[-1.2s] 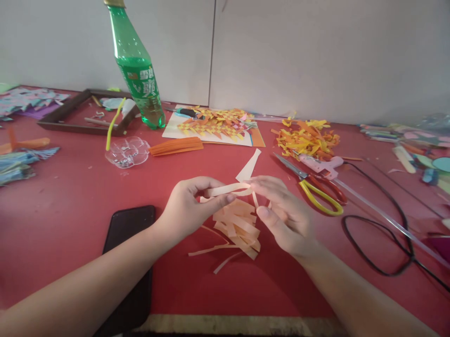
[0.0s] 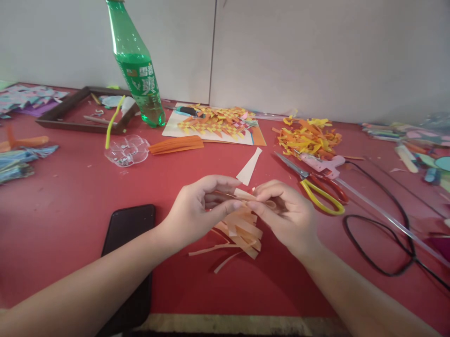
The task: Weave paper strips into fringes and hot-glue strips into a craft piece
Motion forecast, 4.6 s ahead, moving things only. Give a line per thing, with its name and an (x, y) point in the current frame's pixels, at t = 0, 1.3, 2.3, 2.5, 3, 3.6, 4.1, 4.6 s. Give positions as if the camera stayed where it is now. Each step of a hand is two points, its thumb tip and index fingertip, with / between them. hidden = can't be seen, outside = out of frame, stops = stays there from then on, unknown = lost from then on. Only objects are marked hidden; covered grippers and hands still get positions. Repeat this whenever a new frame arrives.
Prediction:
peach paper strip: hidden hidden (247, 173) (250, 161) (229, 194) (238, 192) (235, 200) (242, 202)
left hand: (243, 205)/(239, 185) (233, 188)/(227, 184) (227, 192)/(229, 195) (234, 200)/(228, 172) (238, 198)/(230, 193) (228, 187)/(225, 183) (237, 206)/(242, 198) (239, 202)/(234, 193)
right hand: (249, 202)/(258, 204) (260, 191)/(268, 191) (255, 179)/(249, 171) (273, 185)/(261, 166) (257, 210)/(247, 194) (248, 203)/(252, 197) (239, 217)/(244, 216) (239, 208)/(250, 209)

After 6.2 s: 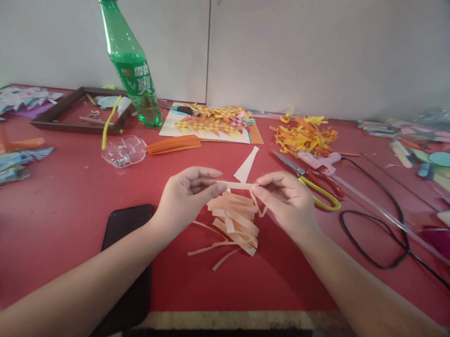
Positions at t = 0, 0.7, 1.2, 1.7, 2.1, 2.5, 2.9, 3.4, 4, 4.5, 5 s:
peach paper strip: hidden hidden (243, 172) (227, 188) (238, 196) (239, 196) (240, 193) (240, 196) (241, 196) (241, 194) (238, 189)
left hand: (226, 186)/(218, 179) (222, 185)/(214, 180) (225, 194)/(223, 191) (238, 196)/(228, 188) (235, 199)/(232, 201) (235, 199)/(228, 182) (234, 195)/(226, 178) (239, 205)/(231, 182) (233, 194)/(228, 178) (232, 191)/(225, 172) (232, 187)/(223, 171)
right hand: (252, 187)/(260, 187) (256, 178)/(254, 171) (253, 177)/(247, 172) (253, 206)/(242, 188) (253, 202)/(245, 183) (246, 201)/(247, 192) (254, 196)/(247, 192) (246, 198)/(256, 203) (250, 198)/(247, 197) (247, 200)/(246, 198) (250, 191)/(256, 192)

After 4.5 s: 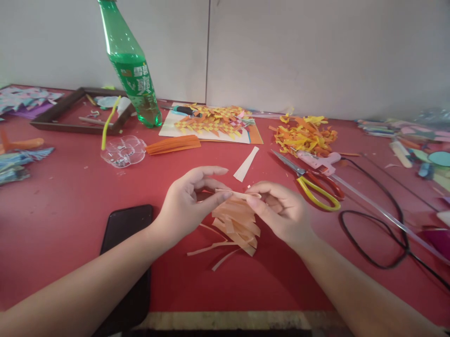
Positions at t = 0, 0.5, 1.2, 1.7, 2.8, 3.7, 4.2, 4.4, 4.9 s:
peach paper strip: hidden hidden hidden (243, 172) (232, 192) (237, 188) stops
left hand: (232, 192)/(224, 172) (231, 188)/(223, 171) (230, 189)/(225, 179) (230, 196)/(228, 207) (234, 196)/(229, 179) (231, 187)/(218, 171) (226, 184)/(218, 172) (224, 183)/(216, 173) (224, 187)/(223, 175)
right hand: (246, 200)/(245, 198) (250, 191)/(255, 192) (251, 184)/(246, 180) (254, 178)/(245, 173) (246, 196)/(244, 194) (248, 191)/(250, 193) (250, 191)/(253, 192) (252, 189)/(254, 193) (253, 182)/(250, 185)

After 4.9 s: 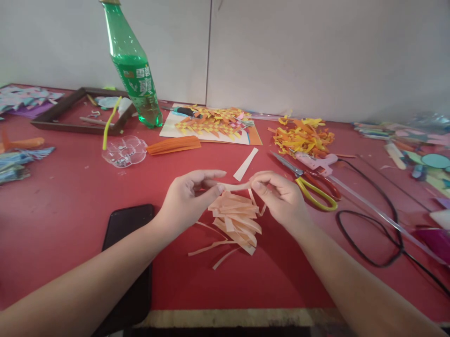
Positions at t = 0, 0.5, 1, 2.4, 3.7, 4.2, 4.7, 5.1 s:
peach paper strip: hidden (242, 170) (225, 191) (233, 193) (238, 188) (239, 187) (230, 187) hidden
left hand: (224, 186)/(223, 175) (231, 204)/(232, 206) (238, 199)/(226, 192) (237, 200)/(231, 183) (230, 190)/(222, 169) (228, 184)/(216, 170) (220, 185)/(216, 175) (221, 191)/(223, 186)
right hand: (252, 182)/(250, 185) (248, 179)/(242, 174) (265, 225)/(235, 190) (246, 194)/(250, 197) (251, 191)/(254, 195) (251, 188)/(257, 194) (252, 177)/(246, 177) (249, 178)/(240, 170)

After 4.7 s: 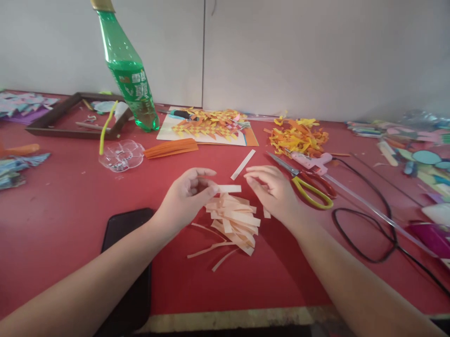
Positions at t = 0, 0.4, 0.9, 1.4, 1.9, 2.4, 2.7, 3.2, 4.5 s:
peach paper strip: (243, 165) (246, 164) (226, 185) (235, 192) (238, 191) (236, 196) (239, 194) (237, 191) (234, 187)
left hand: (218, 187)/(214, 178) (219, 193)/(221, 188) (228, 191)/(218, 191) (224, 194)/(225, 189) (228, 195)/(228, 185) (231, 199)/(226, 187) (231, 193)/(225, 187) (228, 194)/(225, 184) (218, 184)/(218, 181)
right hand: (249, 178)/(244, 179) (246, 179)/(238, 171) (245, 218)/(230, 193) (248, 191)/(244, 194) (242, 199)/(245, 182) (244, 196)/(249, 189) (244, 199)/(244, 186) (250, 193)/(251, 191) (249, 186)/(247, 190)

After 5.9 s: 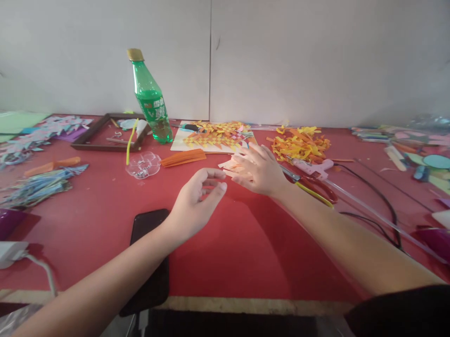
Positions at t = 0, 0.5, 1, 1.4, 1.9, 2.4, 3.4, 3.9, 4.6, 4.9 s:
pile of folded peach paper strips: (233, 166) (245, 167) (243, 165) (246, 158) (253, 163) stops
stack of orange paper strips: (184, 157) (189, 156) (198, 179) (214, 200) (232, 212) (235, 220) (226, 223) stops
single orange paper strip: hidden hidden hidden hidden hidden hidden (233, 195) (238, 193) (233, 186) (235, 186)
left hand: (224, 183)/(223, 179) (187, 160)/(190, 153) (193, 177)/(201, 178) (208, 199)/(218, 198) (225, 218)/(229, 214) (229, 222)/(232, 223) (231, 194)/(228, 191) (234, 189)/(230, 187) stops
right hand: (233, 177)/(234, 158) (241, 215)/(234, 206) (238, 194)/(236, 174) (245, 166)/(239, 161) (243, 211)/(237, 204) (245, 220)/(240, 222) (244, 207)/(252, 211) (241, 198)/(247, 202) (243, 195)/(240, 197) (240, 191)/(242, 185)

